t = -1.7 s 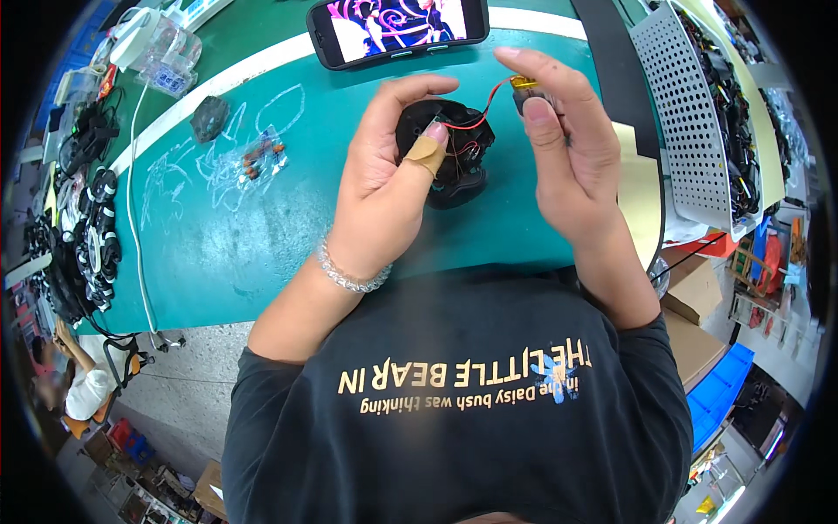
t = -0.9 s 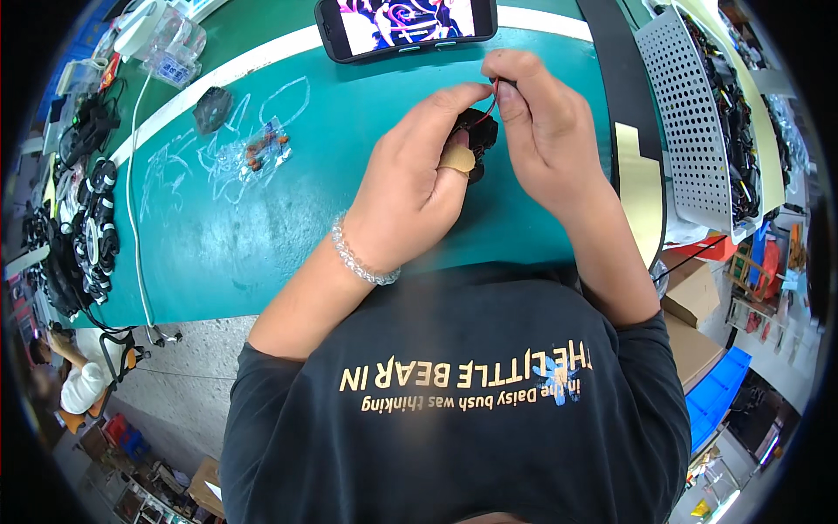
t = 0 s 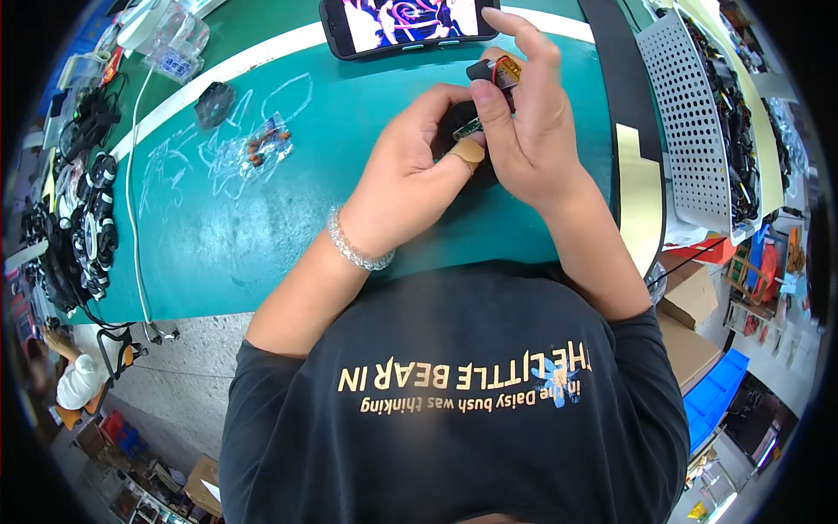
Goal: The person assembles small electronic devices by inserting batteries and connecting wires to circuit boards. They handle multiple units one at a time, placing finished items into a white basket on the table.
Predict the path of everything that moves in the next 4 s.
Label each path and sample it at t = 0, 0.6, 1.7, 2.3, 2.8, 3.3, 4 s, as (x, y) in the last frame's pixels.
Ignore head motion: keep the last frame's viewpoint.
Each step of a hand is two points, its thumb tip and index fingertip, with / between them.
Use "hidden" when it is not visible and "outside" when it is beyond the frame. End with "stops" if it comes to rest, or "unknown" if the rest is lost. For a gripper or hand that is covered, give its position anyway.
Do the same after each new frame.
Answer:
black electronic device with wired battery: (463, 131) (445, 127) (450, 129) (454, 134) (456, 133) (452, 132) (450, 137)
left hand: (478, 138)/(481, 106) (452, 111)/(434, 110) (445, 122)/(434, 92) (430, 117)/(425, 80) (439, 119)/(430, 81) (443, 119)/(434, 80) (437, 120)/(433, 88)
right hand: (479, 79)/(480, 46) (458, 103)/(475, 88) (460, 108)/(473, 99) (476, 91)/(483, 87) (479, 96)/(489, 89) (470, 106)/(483, 98) (462, 91)/(478, 93)

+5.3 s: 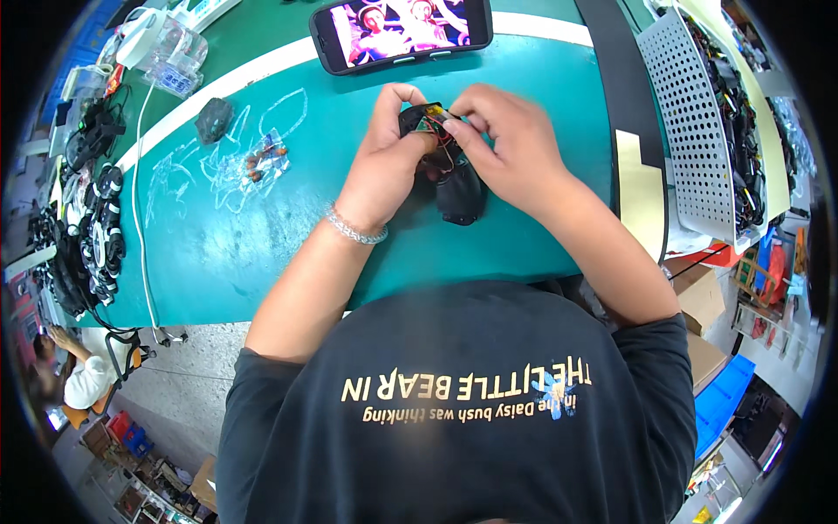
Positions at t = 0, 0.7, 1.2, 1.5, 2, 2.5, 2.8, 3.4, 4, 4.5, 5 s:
black electronic device with wired battery: (445, 157) (451, 166) (454, 171) (455, 175) (449, 163) (450, 165) (446, 157) (426, 126) hidden hidden hidden
left hand: (430, 138)/(428, 104) (439, 150)/(442, 108) (442, 154)/(455, 123) (442, 159)/(455, 124) (436, 134)/(427, 100) (439, 141)/(432, 102) (430, 135)/(418, 94) (418, 125)/(396, 76) unknown
right hand: (451, 124)/(465, 118) (445, 131)/(468, 141) (446, 151)/(452, 133) (447, 152)/(449, 139) (448, 125)/(461, 111) (449, 125)/(453, 115) (443, 114)/(456, 91) (431, 123)/(440, 97) (760, 134)/(762, 129) outside outside

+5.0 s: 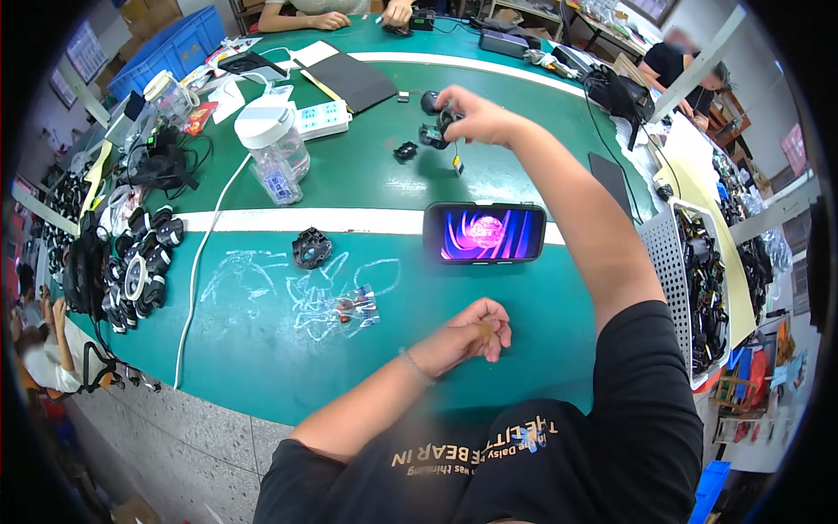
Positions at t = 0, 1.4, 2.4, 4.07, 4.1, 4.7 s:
black electronic device with wired battery: (439, 131) (509, 331) (493, 316) (493, 322) stops
left hand: (497, 321)/(504, 321) (489, 310)/(493, 303) (471, 297)/(499, 309) (491, 320)/(481, 304) stops
right hand: (448, 137)/(438, 108) (526, 334)/(527, 313) (517, 327)/(521, 301) (486, 340)/(488, 329) stops

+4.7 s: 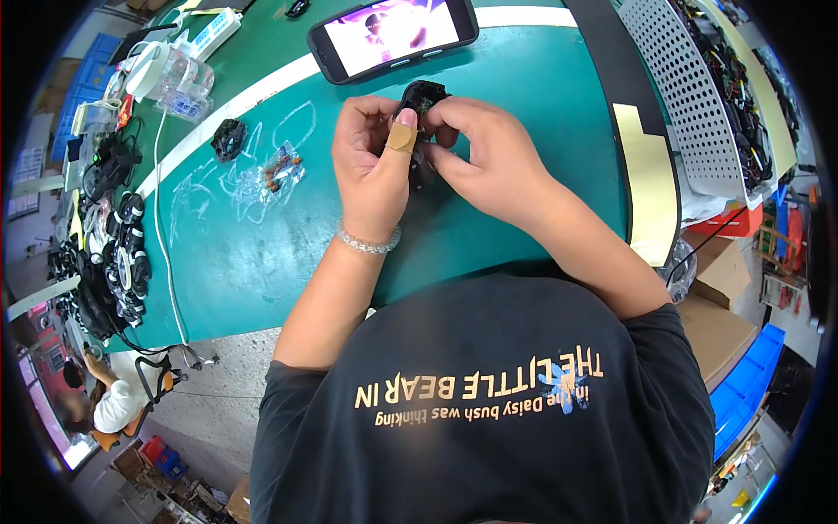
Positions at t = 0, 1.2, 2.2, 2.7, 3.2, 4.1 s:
black electronic device with wired battery: (422, 115) (431, 125) (435, 118) (439, 127) (439, 128) (450, 123)
left hand: (413, 109)/(398, 111) (427, 125)/(433, 109) (427, 131)/(414, 103) (435, 140)/(428, 111) (440, 140)/(432, 115) (437, 145)/(436, 114)
right hand: (431, 151)/(435, 134) (467, 119)/(459, 104) (469, 96)/(470, 80) (452, 113)/(455, 107) (445, 106)/(450, 98) (445, 112)/(453, 98)

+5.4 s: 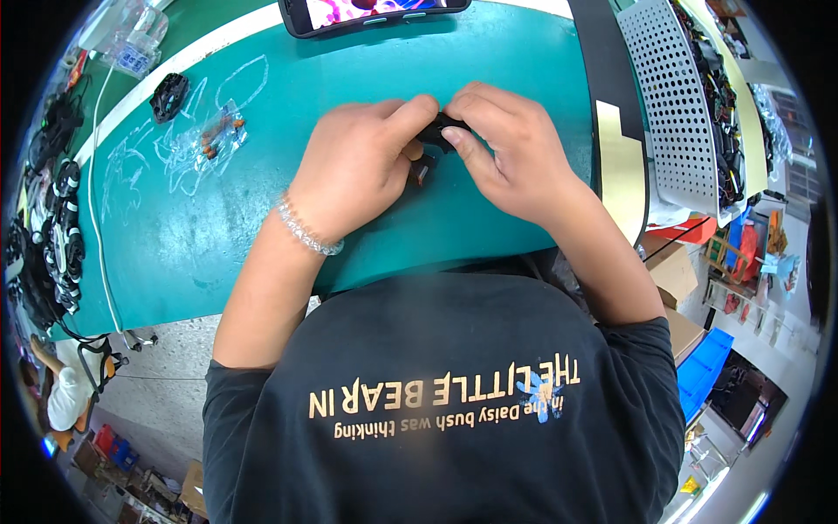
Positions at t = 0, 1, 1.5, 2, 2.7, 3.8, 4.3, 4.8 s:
black electronic device with wired battery: (436, 134) (441, 128) (437, 116) (448, 130) (440, 122) (391, 22) (418, 74) (475, 212)
left hand: (392, 145)/(423, 115) (421, 140)/(421, 106) (411, 129)/(414, 96) (417, 144)/(436, 104) (422, 118)/(406, 94) (390, 67)/(339, 34) (415, 66)/(430, 51) (449, 207)/(494, 192)
right hand: (449, 131)/(458, 123) (439, 112)/(449, 98) (442, 102)/(443, 87) (455, 114)/(446, 119) (447, 98)/(457, 84) (435, 2)/outside (452, 61)/(450, 39) (433, 123)/(371, 117)

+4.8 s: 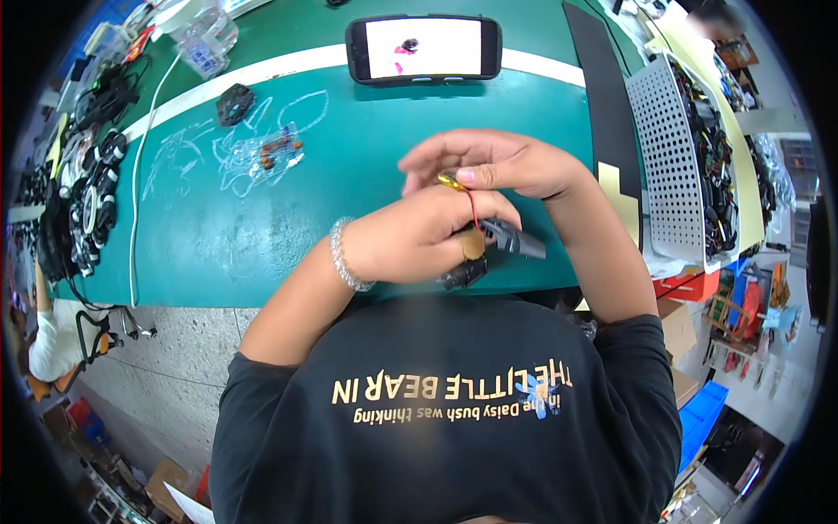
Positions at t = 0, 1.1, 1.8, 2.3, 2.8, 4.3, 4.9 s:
black electronic device with wired battery: (487, 246) (467, 181) (457, 168) (445, 132) (441, 124) (452, 141) (452, 144)
left hand: (466, 242)/(504, 234) (459, 179)/(462, 169) (460, 142)/(470, 131) (433, 119)/(433, 101) (430, 117)/(426, 98) (447, 113)/(456, 102) (453, 120)/(458, 107)
right hand: (463, 172)/(415, 161) (502, 150)/(473, 132) (468, 139)/(452, 117) (491, 92)/(487, 58) (487, 101)/(480, 83) (454, 87)/(467, 86) (454, 88)/(458, 68)

